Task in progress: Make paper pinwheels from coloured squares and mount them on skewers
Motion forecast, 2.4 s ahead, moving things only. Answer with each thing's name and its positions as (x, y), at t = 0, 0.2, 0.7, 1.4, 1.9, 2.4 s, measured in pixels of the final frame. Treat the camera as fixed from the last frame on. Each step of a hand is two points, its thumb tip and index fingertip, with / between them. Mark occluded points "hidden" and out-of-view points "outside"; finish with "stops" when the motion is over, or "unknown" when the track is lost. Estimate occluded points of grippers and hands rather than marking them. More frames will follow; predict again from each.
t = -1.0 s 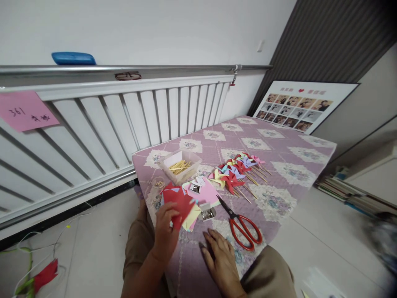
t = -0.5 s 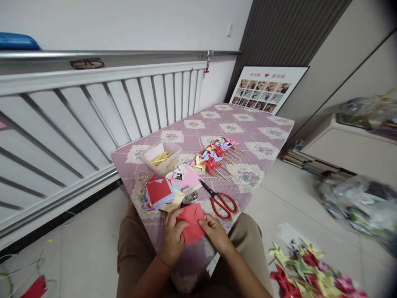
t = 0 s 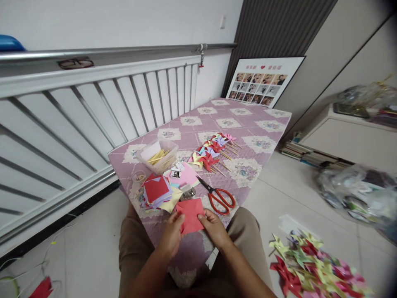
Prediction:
red paper square: (190, 215) (190, 215) (185, 211) (184, 210) (184, 210) (181, 215)
left hand: (183, 212)/(185, 208) (185, 212)/(186, 211) (178, 208)/(177, 207) stops
right hand: (197, 214)/(195, 216) (198, 215)/(196, 218) (198, 217)/(198, 219) (196, 218)/(199, 225) (197, 216)/(200, 223) (199, 216)/(199, 220)

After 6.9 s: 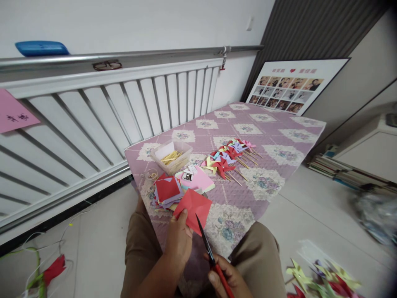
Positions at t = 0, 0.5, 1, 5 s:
red paper square: hidden (193, 210) (186, 210) (181, 205)
red-handled scissors: (213, 262) (213, 262) (230, 257) hidden
right hand: (208, 272)/(201, 264) (208, 270)/(200, 258) (231, 262)/(222, 244) unknown

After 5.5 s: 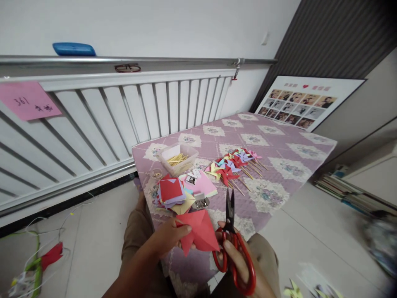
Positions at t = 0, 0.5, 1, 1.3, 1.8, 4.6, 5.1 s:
red paper square: (198, 230) (201, 229) (211, 221) (209, 222) (205, 224) (188, 209) (188, 209)
left hand: (188, 226)/(190, 224) (190, 223)/(189, 215) (207, 230)/(203, 230) (204, 229)/(201, 227) (200, 221)/(201, 217) (185, 210)/(185, 209) (185, 210)/(185, 209)
right hand: (224, 238)/(220, 225) (215, 233)/(217, 222) (219, 228)/(221, 228) (218, 230)/(221, 227) (212, 232)/(215, 229) unknown

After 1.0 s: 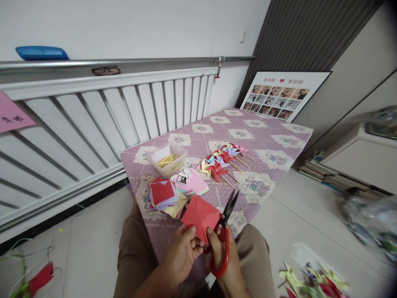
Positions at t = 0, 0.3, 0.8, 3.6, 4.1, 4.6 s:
red paper square: (200, 219) (199, 220) (196, 222) (179, 210) (179, 209) (175, 210)
left hand: (197, 228)/(194, 228) (194, 227)/(192, 225) (191, 220)/(192, 216) (175, 210)/(176, 209) (175, 211)/(175, 209) (172, 211)/(171, 212)

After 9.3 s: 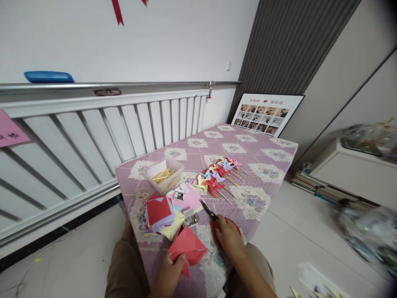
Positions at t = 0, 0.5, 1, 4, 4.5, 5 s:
red paper square: (187, 248) (183, 243) (180, 244) (180, 248) (181, 248) (189, 267)
left hand: (184, 254)/(186, 258) (182, 250)/(182, 258) (179, 246)/(178, 246) unknown
right hand: (219, 227)/(215, 217) (206, 241)/(202, 238) (199, 249)/(197, 246) (188, 257)/(189, 267) (199, 251)/(200, 247) (194, 267)/(189, 263)

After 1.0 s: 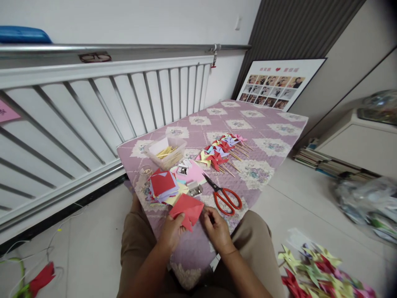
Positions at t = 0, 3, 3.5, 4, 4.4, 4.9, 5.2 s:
red paper square: (187, 210) (186, 213) (187, 214) (196, 228) (199, 231) (201, 223) (199, 222)
right hand: (205, 215)/(203, 212) (195, 221)/(196, 229) (205, 215)/(206, 213) (201, 227)/(196, 225) (197, 235)/(195, 227) (200, 226)/(199, 223) (199, 224)/(198, 223)

